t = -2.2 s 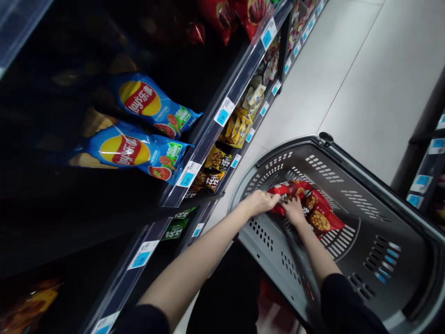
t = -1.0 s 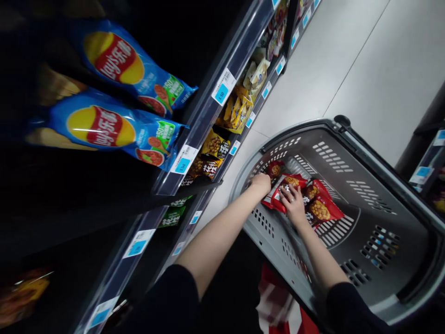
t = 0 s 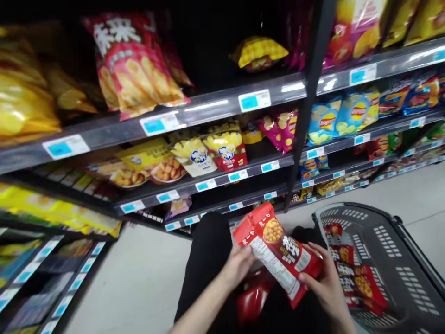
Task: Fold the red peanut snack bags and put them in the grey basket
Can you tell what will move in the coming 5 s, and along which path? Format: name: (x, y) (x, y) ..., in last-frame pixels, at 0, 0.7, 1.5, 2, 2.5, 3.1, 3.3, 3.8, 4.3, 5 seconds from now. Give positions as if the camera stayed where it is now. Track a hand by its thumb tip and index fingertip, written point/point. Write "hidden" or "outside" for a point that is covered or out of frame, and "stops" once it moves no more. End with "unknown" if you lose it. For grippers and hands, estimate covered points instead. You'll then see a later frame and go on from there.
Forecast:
red peanut snack bag: (277, 252) (252, 261) (255, 265) (254, 260) (252, 260) (255, 256) (254, 255) (256, 259) (256, 266) (251, 274)
left hand: (257, 250)/(258, 230) (226, 260)/(226, 260) (232, 266)/(228, 262) (227, 257)/(227, 251) (223, 256)/(228, 249) (220, 253)/(223, 250) (220, 252)/(223, 250) (228, 261)/(229, 254) (222, 259)/(224, 257) (229, 256)/(224, 232)
right hand: (299, 270)/(308, 245) (279, 269)/(280, 260) (280, 267)/(283, 266) (280, 264)/(283, 256) (277, 268)/(278, 262) (282, 262)/(285, 257) (282, 261)/(284, 257) (285, 262)/(287, 260) (290, 275)/(288, 270) (284, 283)/(284, 285)

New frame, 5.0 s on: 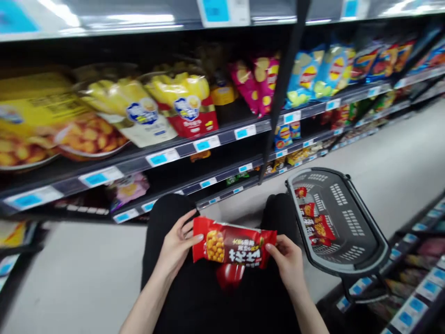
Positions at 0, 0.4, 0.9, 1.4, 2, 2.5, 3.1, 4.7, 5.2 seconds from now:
red peanut snack bag: (234, 245) (284, 233) (316, 196) (302, 191) stops
red peanut snack bag: (307, 211) (307, 211) (307, 208) (307, 206) (304, 204) (332, 205) (234, 201) (242, 229) (274, 240)
left hand: (205, 233)/(197, 209) (265, 201)/(256, 183) (263, 197)/(258, 197) unknown
right hand: (268, 244)/(268, 246) (316, 243)/(311, 225) (320, 202)/(321, 204) (292, 196)/(294, 199) (295, 205)/(293, 205) (349, 207)/(348, 211) (269, 202)/(258, 198) unknown

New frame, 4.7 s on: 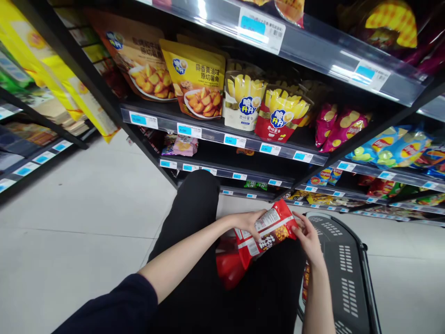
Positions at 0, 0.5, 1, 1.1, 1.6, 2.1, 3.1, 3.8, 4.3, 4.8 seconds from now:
red peanut snack bag: (266, 232) (290, 260) (296, 268) (297, 268) (296, 270) (294, 273) (286, 276) (286, 276) (290, 276) (293, 280)
left hand: (260, 242)/(273, 215) (295, 281)/(303, 254) (297, 269)/(304, 265) (297, 268)/(301, 265) (298, 262)/(294, 265) (294, 267)/(301, 268) (306, 259)/(289, 259) (280, 251)/(282, 254) (272, 254)/(278, 246) (276, 256)/(277, 253)

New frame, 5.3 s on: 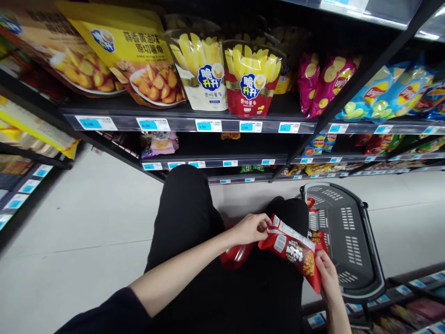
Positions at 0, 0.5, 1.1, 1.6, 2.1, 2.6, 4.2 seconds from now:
red peanut snack bag: (292, 250) (296, 247) (288, 247) (287, 248) (290, 248) (298, 254) (306, 244)
left hand: (266, 237)/(271, 229) (278, 239)/(279, 230) (279, 241)/(281, 232) (275, 229)/(273, 220) (274, 225)/(273, 230) (275, 223)/(274, 229) (276, 214)/(273, 222)
right hand: (315, 256)/(316, 260) (314, 253)/(317, 245) (292, 235)/(288, 243) (295, 234)/(301, 239) (317, 256)/(308, 252) (339, 259)/(326, 262) unknown

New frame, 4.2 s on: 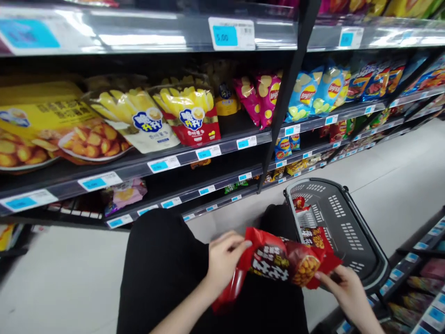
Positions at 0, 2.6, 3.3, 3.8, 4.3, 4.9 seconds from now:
red peanut snack bag: (286, 260) (312, 228) (315, 241) stops
red peanut snack bag: (318, 240) (318, 240) (337, 208) (253, 235) (230, 219) (235, 223)

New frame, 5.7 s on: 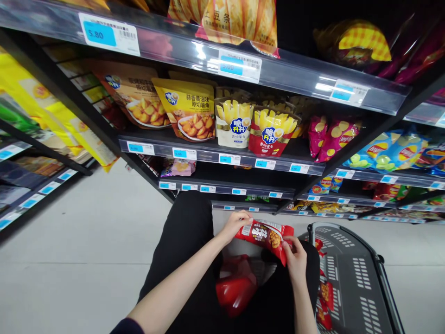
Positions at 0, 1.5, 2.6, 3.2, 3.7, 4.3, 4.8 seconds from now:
red peanut snack bag: (265, 237) (269, 235) (284, 292) (285, 292) (289, 290) (295, 296) (294, 290)
left hand: (254, 220)/(251, 224) (254, 218)/(254, 224) (289, 274)/(288, 280) (283, 277)/(281, 272) (273, 268)/(278, 267) (274, 279)/(280, 275) (270, 265)/(267, 262)
right hand: (283, 240)/(283, 239) (293, 235)/(289, 243) (310, 282)/(309, 293) (313, 290)/(315, 290) (320, 297)/(323, 297) (325, 297)/(326, 297) (324, 295)/(325, 293)

